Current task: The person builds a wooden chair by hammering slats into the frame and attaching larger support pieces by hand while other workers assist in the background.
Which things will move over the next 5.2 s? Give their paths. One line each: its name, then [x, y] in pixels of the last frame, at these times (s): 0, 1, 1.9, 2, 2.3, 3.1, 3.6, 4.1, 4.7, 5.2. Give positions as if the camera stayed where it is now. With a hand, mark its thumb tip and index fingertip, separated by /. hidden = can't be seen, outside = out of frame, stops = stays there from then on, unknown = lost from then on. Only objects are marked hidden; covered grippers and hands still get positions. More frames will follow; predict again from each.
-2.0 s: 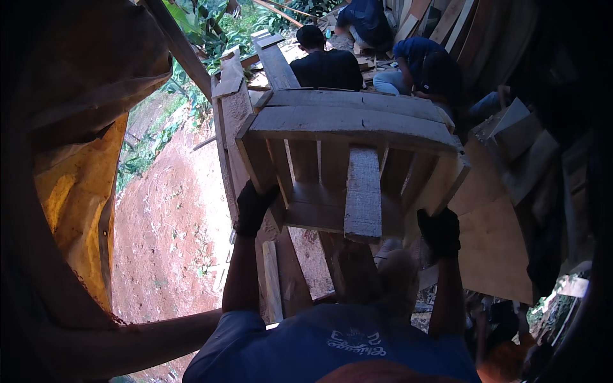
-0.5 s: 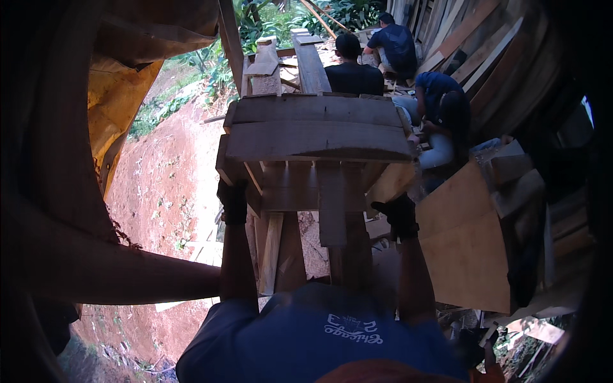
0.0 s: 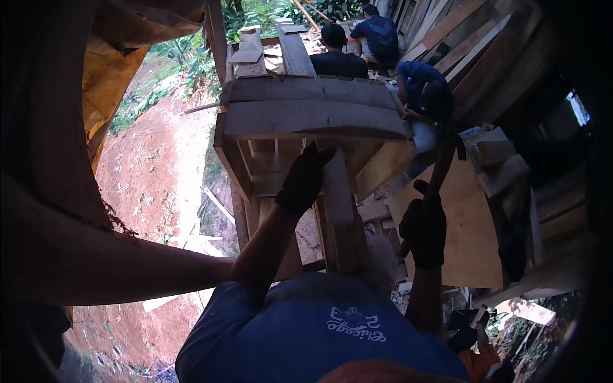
claw hammer: [439, 178] [415, 150] [420, 138] [427, 138] [418, 138] [372, 143] [423, 135] [371, 139] [368, 141] [422, 108]
left hand: [323, 157]/[329, 146] [339, 154]/[341, 143] [344, 155]/[340, 145] [344, 154]/[340, 144] [340, 158]/[340, 148] [346, 158]/[345, 148] [344, 158]/[343, 146] [344, 157]/[341, 150] [346, 156]/[343, 147] [345, 153]/[337, 147]
right hand: [427, 197]/[419, 184] [409, 172]/[404, 162] [407, 172]/[398, 170] [412, 171]/[403, 170] [398, 177]/[396, 170] [386, 180]/[382, 176] [395, 173]/[393, 164] [384, 177]/[384, 166] [393, 179]/[393, 159] [410, 162]/[407, 152]

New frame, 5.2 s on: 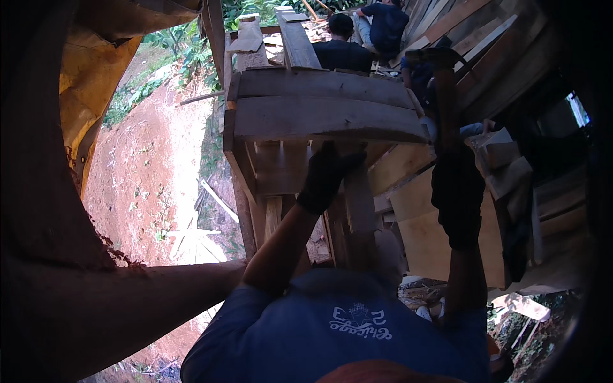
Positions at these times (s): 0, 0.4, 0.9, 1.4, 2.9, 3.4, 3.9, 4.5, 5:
claw hammer: [446, 113] [460, 102] [394, 147] [413, 104] [421, 93] [455, 88] [401, 146] [409, 114] [431, 95]
left hand: [361, 155]/[351, 147] [357, 155]/[354, 150] [365, 156]/[359, 147] [361, 155]/[352, 149] [356, 153]/[349, 148] [359, 152]/[363, 145] [367, 152]/[375, 149] [271, 59]/[253, 47] [270, 81]/[264, 75]
right hand: [431, 169]/[428, 158] [452, 154]/[440, 156] [416, 185]/[413, 177] [419, 163]/[418, 156] [448, 136]/[440, 132] [437, 157]/[435, 147] [427, 172]/[430, 166] [419, 154]/[414, 136] [418, 124]/[417, 101]

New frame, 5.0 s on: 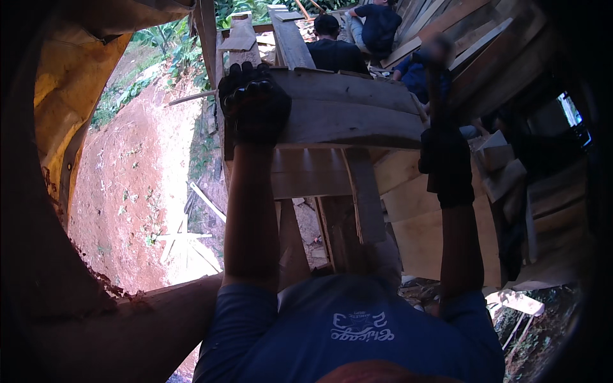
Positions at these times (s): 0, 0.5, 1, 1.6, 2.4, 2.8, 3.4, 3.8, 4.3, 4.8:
wooden chair frame: [326, 138] [327, 138] [324, 139] [339, 141] [324, 138] [332, 140] [326, 138] [331, 138] stops
claw hammer: [438, 101] [396, 107] [428, 93] [437, 100] [417, 87] [407, 107] [438, 69] [408, 102] [419, 96] [480, 61]
left hand: [269, 81]/[262, 75] [265, 80]/[260, 77] [265, 77]/[258, 78] [280, 75]/[272, 82] [264, 79]/[257, 79] [270, 77]/[265, 81] [263, 83]/[260, 86] [270, 78]/[267, 86] [275, 70]/[271, 81] [275, 75]/[272, 89]
right hand: [425, 130]/[422, 106] [406, 140]/[401, 119] [422, 127]/[421, 108] [439, 136]/[435, 121] [421, 131]/[423, 109] [425, 141]/[421, 121] [431, 128]/[429, 116] [434, 139]/[429, 118] [439, 142]/[436, 128] [460, 130]/[457, 114]

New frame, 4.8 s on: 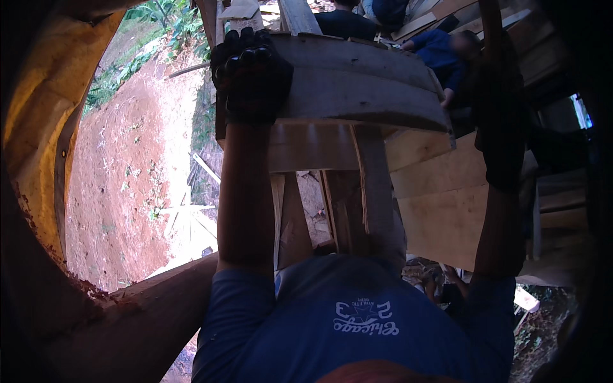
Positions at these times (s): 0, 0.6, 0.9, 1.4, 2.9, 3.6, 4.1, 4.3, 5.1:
wooden chair frame: [331, 109] [316, 105] [322, 105] [319, 106] stops
claw hammer: [493, 38] [388, 76] [462, 37] [396, 79] [367, 224] [367, 217] [366, 219] [364, 220] [362, 222]
short wooden slat: [278, 209] [278, 209] [278, 209] [278, 209] [278, 209] [270, 202] [246, 200] [270, 197] [303, 172]
left hand: [264, 42]/[262, 57] [244, 47]/[239, 53] [258, 41]/[250, 46] [250, 49]/[247, 53] [293, 157]/[286, 146] [277, 214]/[262, 211] [259, 213]/[254, 210] [285, 200]/[280, 199] [298, 161]/[285, 171]
right hand: [469, 107]/[466, 90] [433, 102]/[433, 81] [453, 106]/[458, 83] [453, 106]/[456, 85] [367, 245]/[368, 239] [371, 237]/[372, 231] [369, 240]/[369, 234] [368, 241]/[368, 236] [364, 246]/[366, 243]

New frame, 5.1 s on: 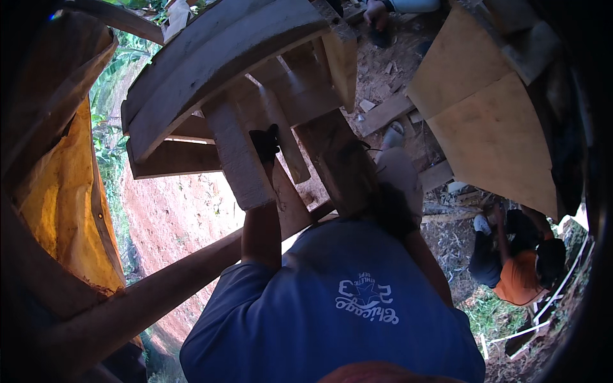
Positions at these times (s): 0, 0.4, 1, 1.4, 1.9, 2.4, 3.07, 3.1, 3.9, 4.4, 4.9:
claw hammer: [366, 172] [365, 169] [369, 168] [369, 166] [372, 163] [386, 159] [403, 146] [404, 145] [422, 131] [431, 152] [431, 154]
short wooden slat: [284, 137] [288, 140] [284, 163] [282, 181] [277, 138] [286, 122] [292, 130] [293, 131] [293, 111] [291, 114] [288, 117]
left hand: [277, 129]/[270, 142] [296, 144]/[297, 138] [284, 131]/[292, 129] [295, 193]/[290, 185] [300, 180]/[282, 163] [328, 172]/[307, 147] [319, 156]/[297, 141] [319, 155]/[298, 140] [311, 139]/[301, 132] [311, 139]/[306, 133] [305, 149]/[299, 138]
right hand: [372, 201]/[376, 195] [371, 200]/[376, 192] [373, 199]/[377, 192] [375, 198]/[375, 188] [380, 193]/[380, 186] [383, 193]/[388, 187] [343, 105]/[361, 101] [342, 104]/[360, 101] [416, 154]/[429, 156] [421, 172]/[434, 169] [424, 165]/[434, 175]

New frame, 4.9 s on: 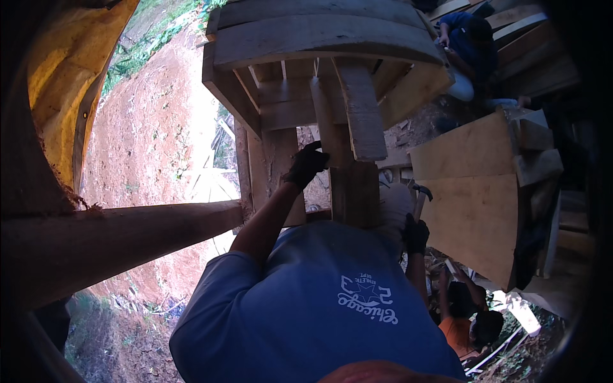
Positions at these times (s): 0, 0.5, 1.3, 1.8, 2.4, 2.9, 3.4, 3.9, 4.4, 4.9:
claw hammer: [418, 209] [417, 211] [413, 225] [410, 230] [406, 231] [409, 229] [387, 190] [369, 182] stops
short wooden slat: [325, 122] [325, 126] [320, 120] [307, 129] [308, 125] [338, 154] [327, 131] stops
left hand: [327, 156]/[324, 144] [329, 160]/[328, 153] [362, 150]/[360, 142] [354, 149]/[355, 146] [352, 143]/[353, 141] [344, 151]/[351, 144] [269, 199]/[274, 189] [276, 215]/[282, 206] [292, 230]/[294, 214] [286, 181]/[288, 170]
right hand: [409, 215]/[412, 226] [408, 217]/[412, 228] [403, 226]/[403, 235] [399, 232]/[398, 240] [395, 234]/[394, 243] [399, 233]/[402, 240] [375, 213]/[380, 210] [360, 203]/[363, 196] [358, 200]/[362, 197] [364, 203]/[368, 202]

